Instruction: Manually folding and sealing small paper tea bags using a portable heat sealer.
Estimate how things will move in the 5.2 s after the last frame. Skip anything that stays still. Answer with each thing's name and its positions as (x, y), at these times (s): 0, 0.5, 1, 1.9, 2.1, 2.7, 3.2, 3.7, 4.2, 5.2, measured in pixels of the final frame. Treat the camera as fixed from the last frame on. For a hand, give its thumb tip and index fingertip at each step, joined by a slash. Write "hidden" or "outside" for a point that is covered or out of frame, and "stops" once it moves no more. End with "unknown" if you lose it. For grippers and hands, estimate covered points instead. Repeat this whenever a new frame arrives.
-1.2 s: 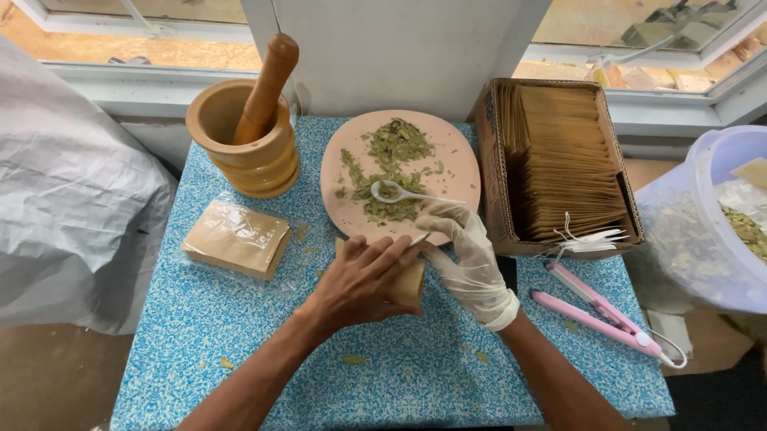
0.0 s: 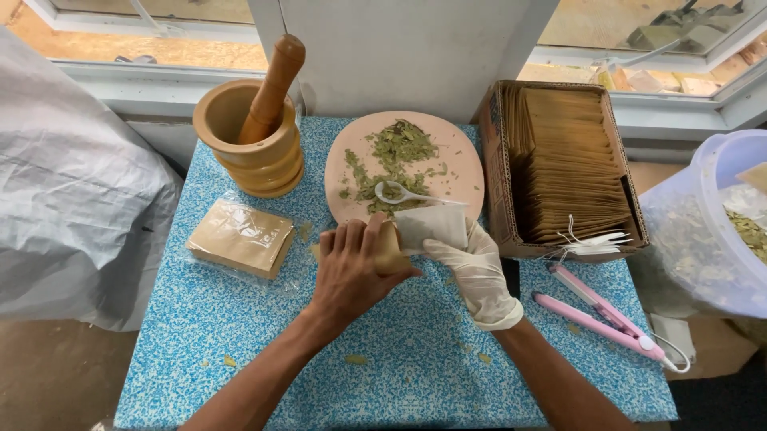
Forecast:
brown kraft paper pouch: (366, 249) (362, 247) (365, 250) (366, 251) (364, 251) (369, 253) (373, 258) (375, 257) (373, 253) (374, 264)
white filled tea bag: (431, 227) (427, 235) (431, 240) (427, 246) (424, 247) (424, 250) (421, 254) (418, 253) hidden hidden
left hand: (420, 270)/(385, 213) (418, 266)/(379, 208) (417, 272)/(387, 212) (412, 280)/(394, 214) (411, 278)/(394, 214) (412, 283)/(399, 217) (418, 288)/(406, 223) (418, 289)/(406, 223) (415, 288)/(394, 211) (407, 311)/(402, 228)
right hand: (413, 234)/(434, 213) (405, 245)/(423, 231) (421, 237)/(430, 227) (413, 249)/(424, 238) (410, 248)/(419, 236) (408, 258)/(416, 245) (405, 262)/(412, 253) (401, 262)/(408, 247) (417, 257)/(401, 246) (425, 272)/(400, 263)

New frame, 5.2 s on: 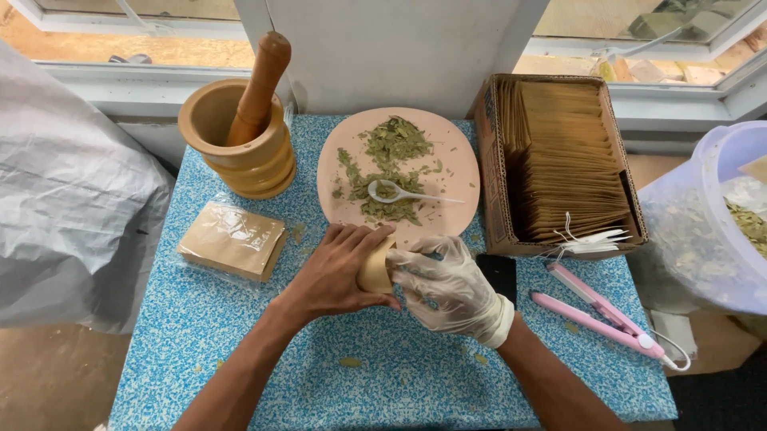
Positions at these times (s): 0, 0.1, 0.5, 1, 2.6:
brown kraft paper pouch: (367, 266) (369, 265) (371, 273) (379, 282) (391, 252)
left hand: (400, 313)/(395, 229) (399, 315)/(395, 233) (401, 323)/(400, 242) (407, 333)/(409, 258) (347, 261)/(381, 223)
right hand: (418, 274)/(392, 266) (409, 282)/(381, 275) (401, 293)/(376, 284) (413, 288)/(398, 284) (425, 266)/(418, 239)

